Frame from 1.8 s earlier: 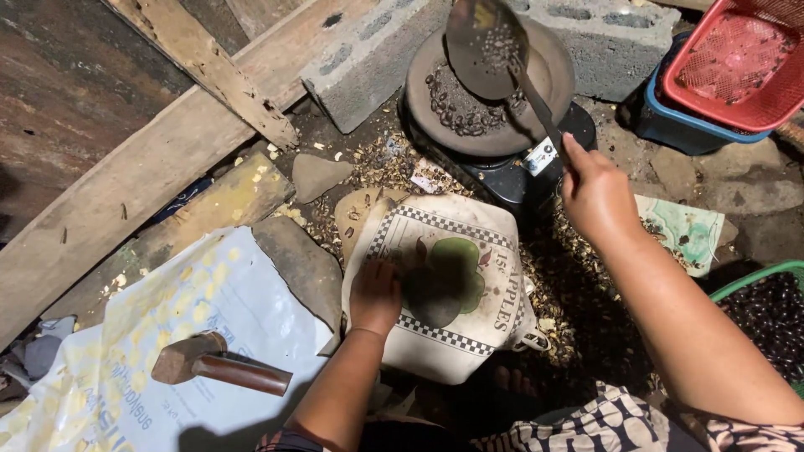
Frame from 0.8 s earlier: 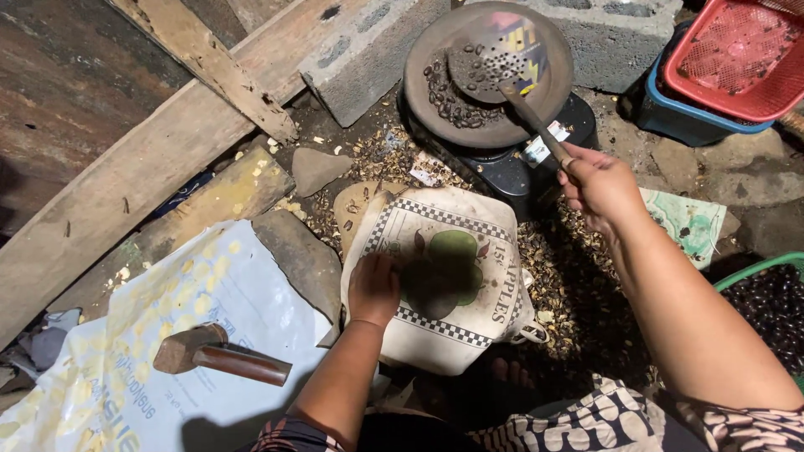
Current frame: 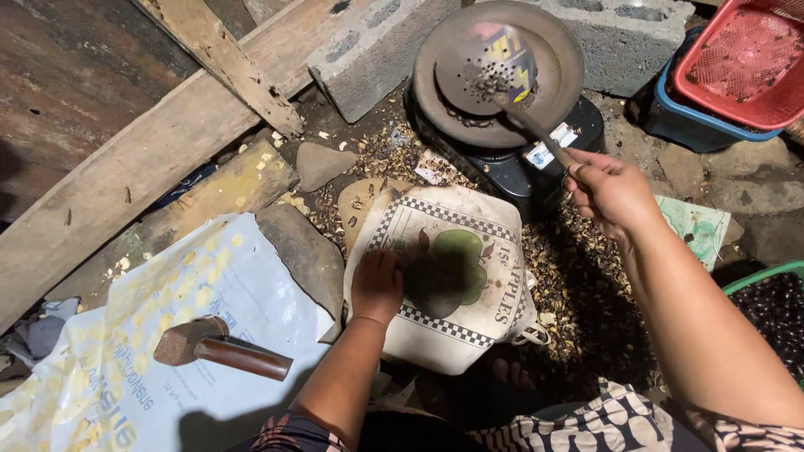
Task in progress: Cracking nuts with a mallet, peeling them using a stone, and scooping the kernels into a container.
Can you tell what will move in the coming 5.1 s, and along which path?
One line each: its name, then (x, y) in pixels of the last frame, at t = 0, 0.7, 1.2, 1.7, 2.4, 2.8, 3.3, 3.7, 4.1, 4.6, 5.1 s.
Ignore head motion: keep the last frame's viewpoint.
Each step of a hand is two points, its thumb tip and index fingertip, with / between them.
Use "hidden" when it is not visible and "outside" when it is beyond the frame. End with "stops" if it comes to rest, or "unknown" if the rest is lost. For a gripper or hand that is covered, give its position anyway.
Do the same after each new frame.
slotted metal ladle: (505, 103) (510, 108) (492, 117) (507, 106) stops
round grey stone: (436, 296) (436, 296) (436, 296) (436, 296) (458, 266) (457, 248) (470, 242) (472, 246) (439, 245) (449, 243) (439, 227)
left hand: (397, 270)/(394, 266) (397, 272)/(397, 261) (413, 238)/(383, 215) (429, 267)/(423, 235) (428, 242)/(427, 250) (419, 259)/(408, 238) (411, 252)/(408, 249) (427, 247)/(423, 244) (415, 251)/(415, 243) (421, 249)/(418, 240) (399, 258)/(399, 248)
right hand: (574, 167)/(568, 150) (579, 174)/(566, 155) (588, 194)/(577, 173) (581, 192)/(579, 164) (449, 293)/(441, 258) (447, 262)/(446, 229) (455, 256)/(463, 230) (463, 268)/(457, 235) (432, 261)/(427, 231) (438, 261)/(437, 230) (431, 253)/(425, 222)

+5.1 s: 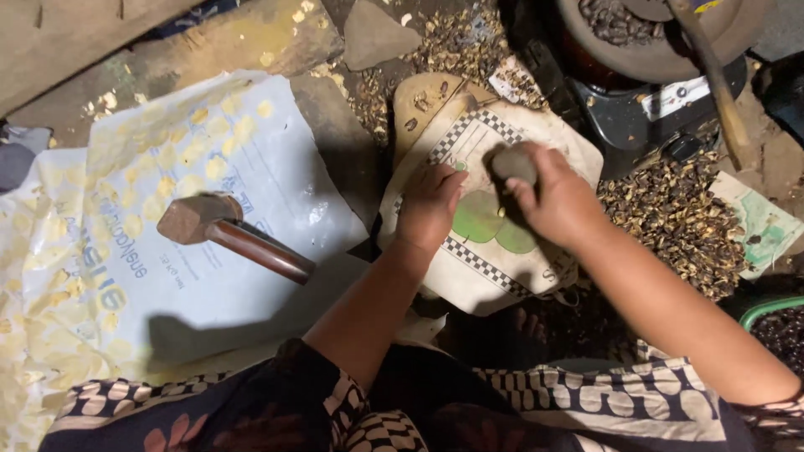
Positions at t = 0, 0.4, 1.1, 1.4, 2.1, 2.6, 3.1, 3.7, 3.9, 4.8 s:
round grey stone: (514, 164) (506, 179) (493, 162) (521, 159) (538, 161) (527, 151) (544, 197) (549, 208) (555, 211) (562, 207)
handful of pale nut kernels: hidden hidden hidden hidden (506, 209) (506, 209) (506, 209) (506, 209) (506, 209) (480, 210)
left hand: (457, 187)/(462, 177) (467, 178)/(462, 173) (452, 179)/(453, 162) (448, 174)/(448, 161) (459, 175)/(454, 164) (458, 176)/(457, 172) (512, 170)/(521, 162) (618, 20)/outside (509, 143)/(492, 125) (481, 188)/(495, 188)
right hand: (509, 195)/(511, 156) (506, 204)/(507, 168) (491, 185)/(497, 153) (516, 190)/(526, 155) (538, 189)/(550, 153) (524, 171)/(536, 140) (541, 230)/(542, 179) (547, 233)/(565, 182) (536, 227)/(551, 190) (501, 221)/(507, 223)

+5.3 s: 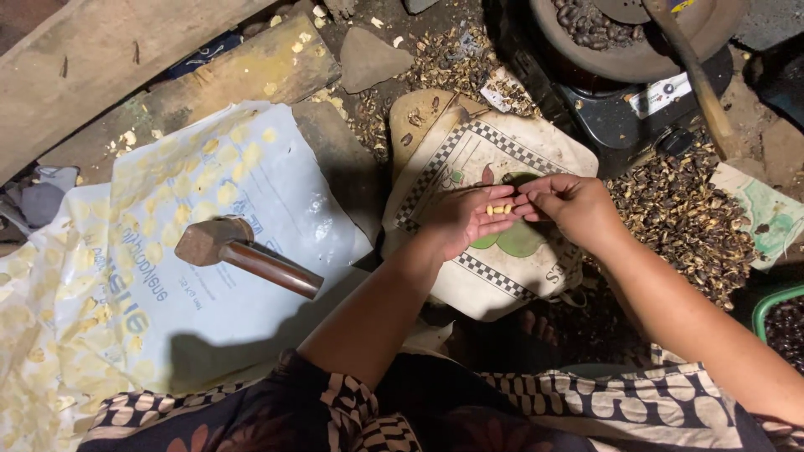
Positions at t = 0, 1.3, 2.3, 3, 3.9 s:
metal mallet with brown handle: (239, 254) (299, 182) (275, 152) (243, 162) (251, 204)
left hand: (490, 183)/(512, 186) (303, 161)/(302, 156) (253, 193)/(248, 187) (218, 210)/(211, 203) (205, 242)/(185, 217)
right hand: (537, 195)/(525, 189) (280, 203)/(316, 188) (273, 179)/(308, 158) (257, 183)/(281, 165) (273, 210)/(288, 190)

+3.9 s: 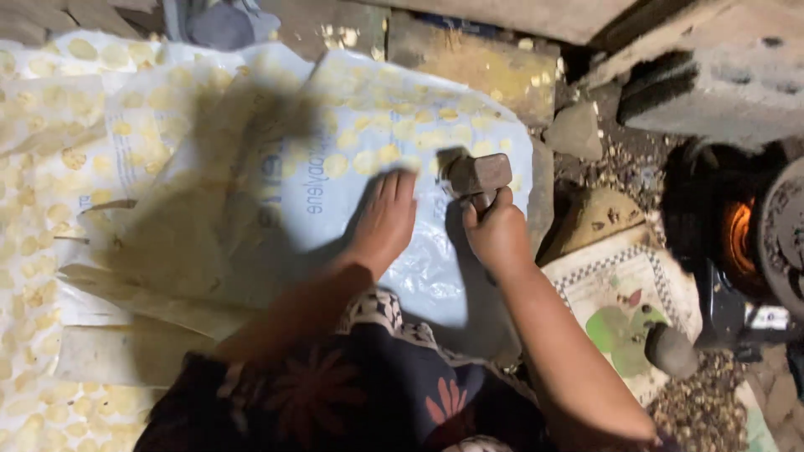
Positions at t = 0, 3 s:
metal mallet with brown handle: (481, 193) (502, 270)
right hand: (476, 204)/(498, 197) outside

